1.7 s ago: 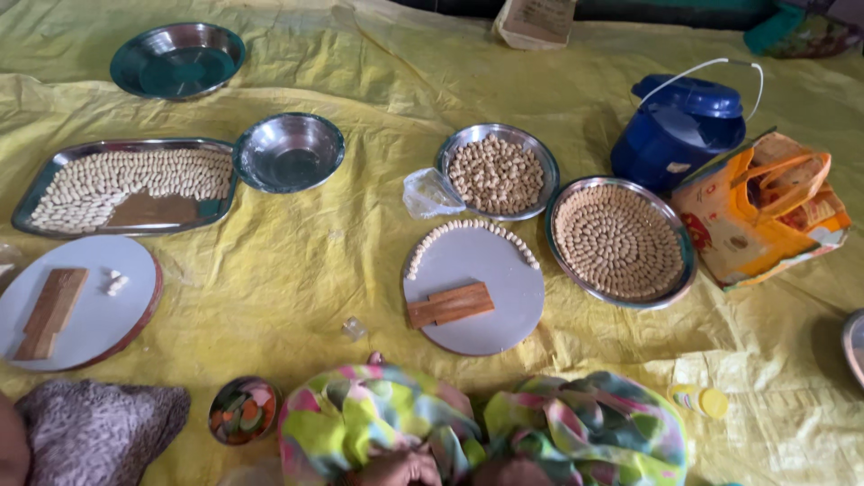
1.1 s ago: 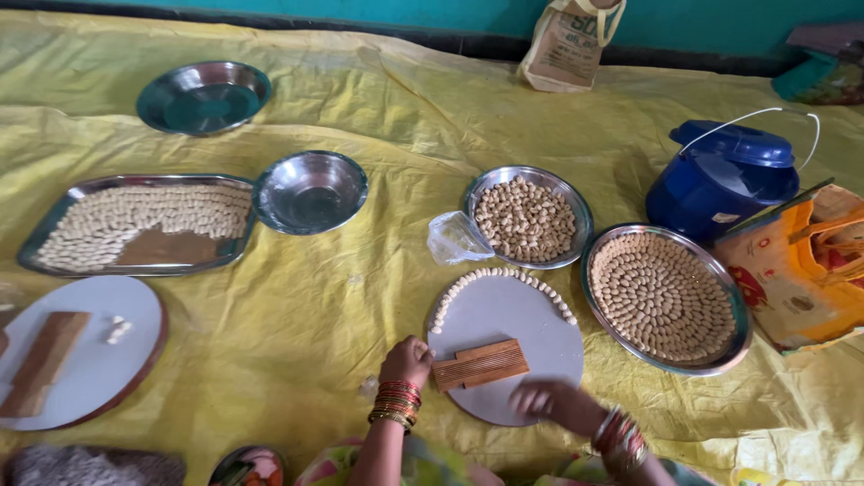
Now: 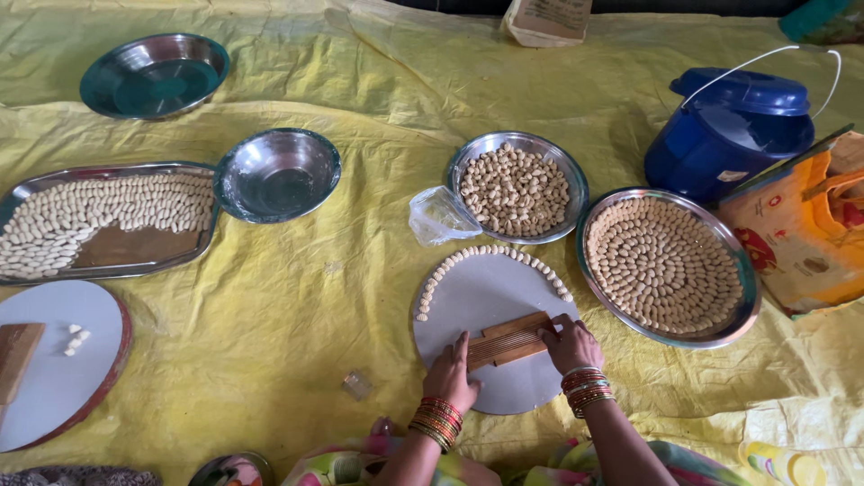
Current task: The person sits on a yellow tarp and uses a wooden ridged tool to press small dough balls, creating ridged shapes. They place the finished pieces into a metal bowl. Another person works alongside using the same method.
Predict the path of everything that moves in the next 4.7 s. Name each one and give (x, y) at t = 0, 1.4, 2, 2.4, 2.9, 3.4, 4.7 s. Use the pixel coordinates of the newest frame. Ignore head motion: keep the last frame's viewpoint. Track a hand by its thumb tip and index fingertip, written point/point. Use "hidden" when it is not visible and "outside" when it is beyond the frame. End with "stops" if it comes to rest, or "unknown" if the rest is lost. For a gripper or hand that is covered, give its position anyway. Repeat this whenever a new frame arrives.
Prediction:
right hand: (539, 330)/(555, 322) (563, 298)/(572, 285) (562, 282)/(573, 271) (556, 292)/(563, 284) (573, 262)/(571, 248) (551, 286)/(559, 278) (546, 286)/(554, 264)

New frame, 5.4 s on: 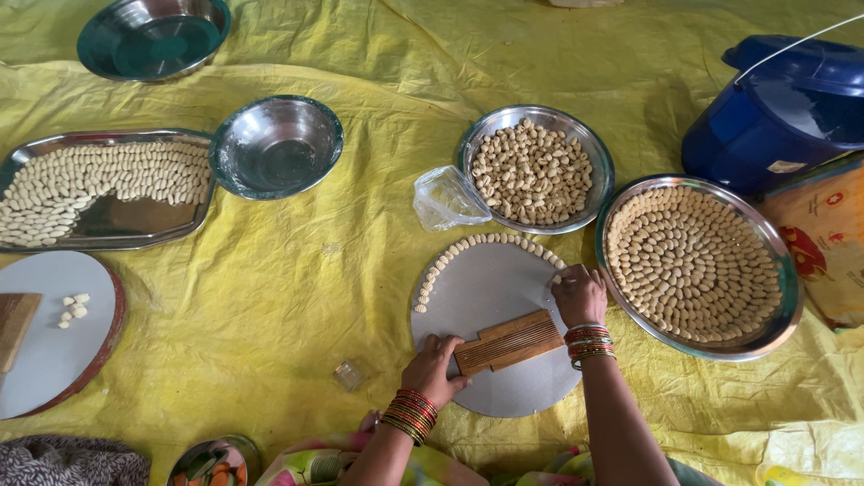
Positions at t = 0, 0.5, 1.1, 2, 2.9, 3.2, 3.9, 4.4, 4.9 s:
ridged wooden paddle: (509, 343) (509, 346) (509, 345) (497, 371) stops
round grey board: (499, 325) (499, 325) (499, 325) (499, 349) stops
small dough piece: (556, 279) (529, 307) hidden hidden hidden hidden hidden hidden hidden
left hand: (468, 382)/(459, 341) (466, 383)/(461, 341) (465, 384)/(459, 342) (467, 382)/(447, 338) (462, 386)/(445, 337) (458, 396)/(446, 336) (453, 396)/(446, 338) stops
right hand: (556, 285)/(564, 276) (531, 307)/(525, 303) (553, 280)/(568, 255) (557, 314)/(577, 302) (575, 270)/(577, 254) (569, 292)/(576, 278) (559, 302)/(570, 297) (538, 322)/(540, 319) (548, 291)/(563, 271)

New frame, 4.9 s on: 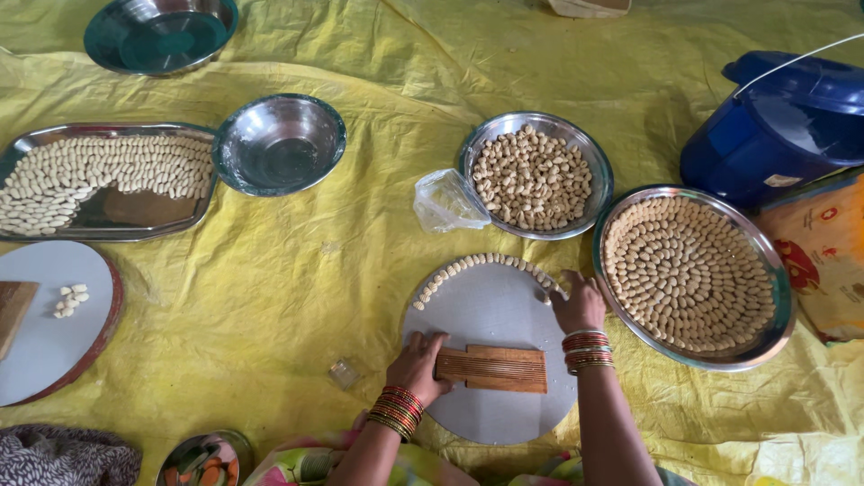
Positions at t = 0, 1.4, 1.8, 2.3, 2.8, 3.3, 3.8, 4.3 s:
small dough piece: hidden hidden hidden (548, 281) (547, 281) (538, 291) (516, 312) hidden
right hand: (549, 292)/(564, 273) (551, 293)/(561, 281) (547, 293)/(557, 292) (565, 259)/(564, 249) (546, 288)/(553, 267) (533, 294)/(541, 288) (516, 316)/(512, 312) (537, 293)/(546, 261)

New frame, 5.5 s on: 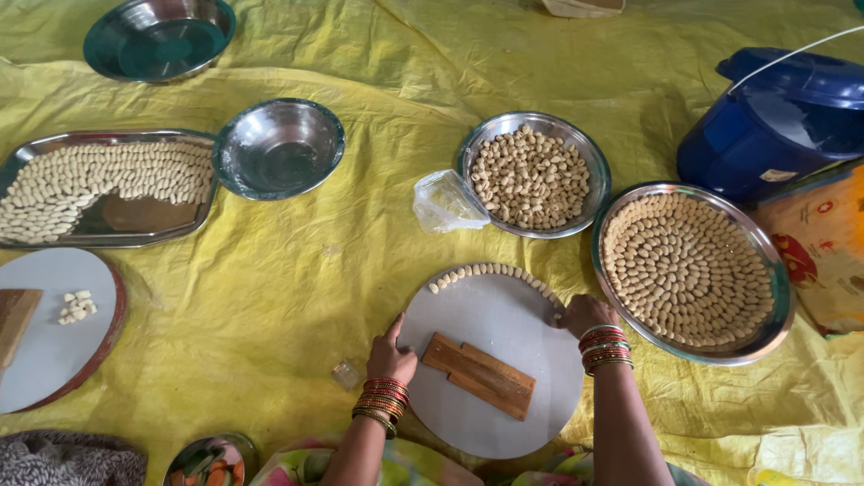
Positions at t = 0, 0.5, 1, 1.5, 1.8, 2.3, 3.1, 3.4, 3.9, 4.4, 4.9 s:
small dough piece: hidden hidden hidden hidden hidden (543, 294) (539, 301) (525, 308) (525, 312) stops
left hand: (412, 347)/(400, 311) (414, 346)/(395, 315) (469, 388)/(448, 324) (455, 396)/(452, 332) stops
right hand: (553, 321)/(571, 324) (546, 317)/(560, 326) (538, 298)/(555, 279) (556, 302)/(562, 316) (513, 330)/(510, 330) (539, 290)/(550, 273) (536, 306)/(547, 300) (519, 312)/(528, 305) (512, 308)/(514, 311) (531, 300)/(547, 280) (529, 302)/(540, 300)

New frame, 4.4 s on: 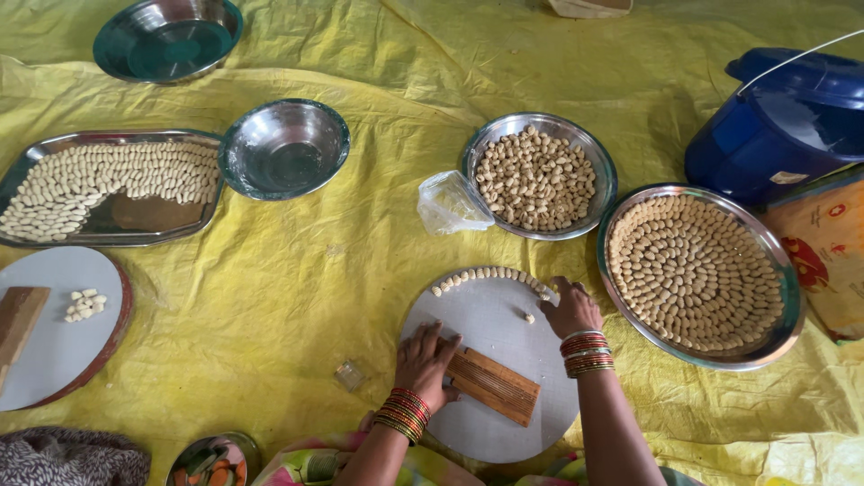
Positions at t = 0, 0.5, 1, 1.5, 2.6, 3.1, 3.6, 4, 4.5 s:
small dough piece: (545, 296) (541, 299) (507, 309) hidden hidden hidden hidden hidden hidden
small dough piece: hidden hidden hidden (542, 290) (542, 290) (541, 301) (515, 348) hidden hidden
right hand: (538, 302)/(554, 282) (535, 304)/(546, 302) (504, 316)/(505, 310) (553, 270)/(560, 257) (562, 272)/(573, 256) (537, 304)/(544, 296) (512, 346)/(512, 347) (536, 283)/(543, 264) (527, 303)/(538, 278)

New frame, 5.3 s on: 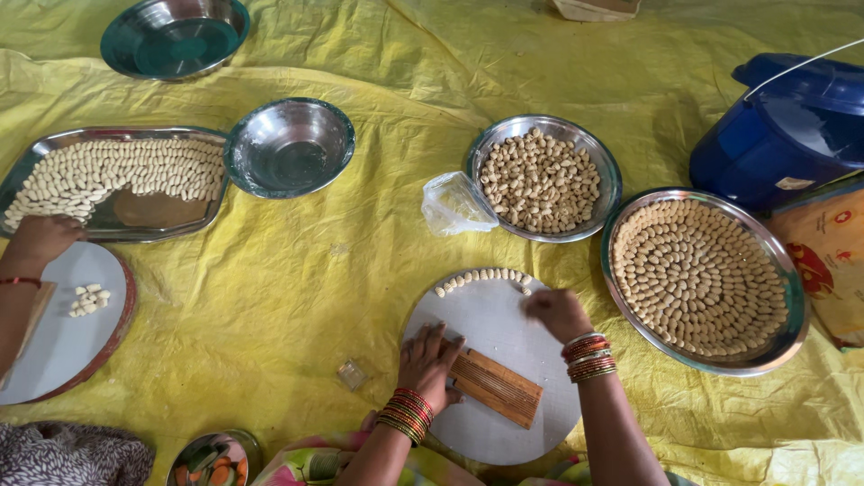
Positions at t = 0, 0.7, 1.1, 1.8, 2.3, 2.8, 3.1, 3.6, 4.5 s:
small dough piece: hidden hidden hidden (527, 282) (524, 280) (517, 304) (506, 324) hidden hidden
small dough piece: hidden hidden hidden (517, 281) (517, 281) (517, 281) (517, 281) (517, 281) (508, 313)
right hand: (523, 305)/(523, 304) (524, 299)/(534, 289) (520, 301)/(525, 294) (552, 271)/(557, 260) (513, 305)/(527, 270) (516, 310)/(513, 303) (503, 329)/(505, 322) (518, 295)/(528, 267) (507, 321)/(502, 309)

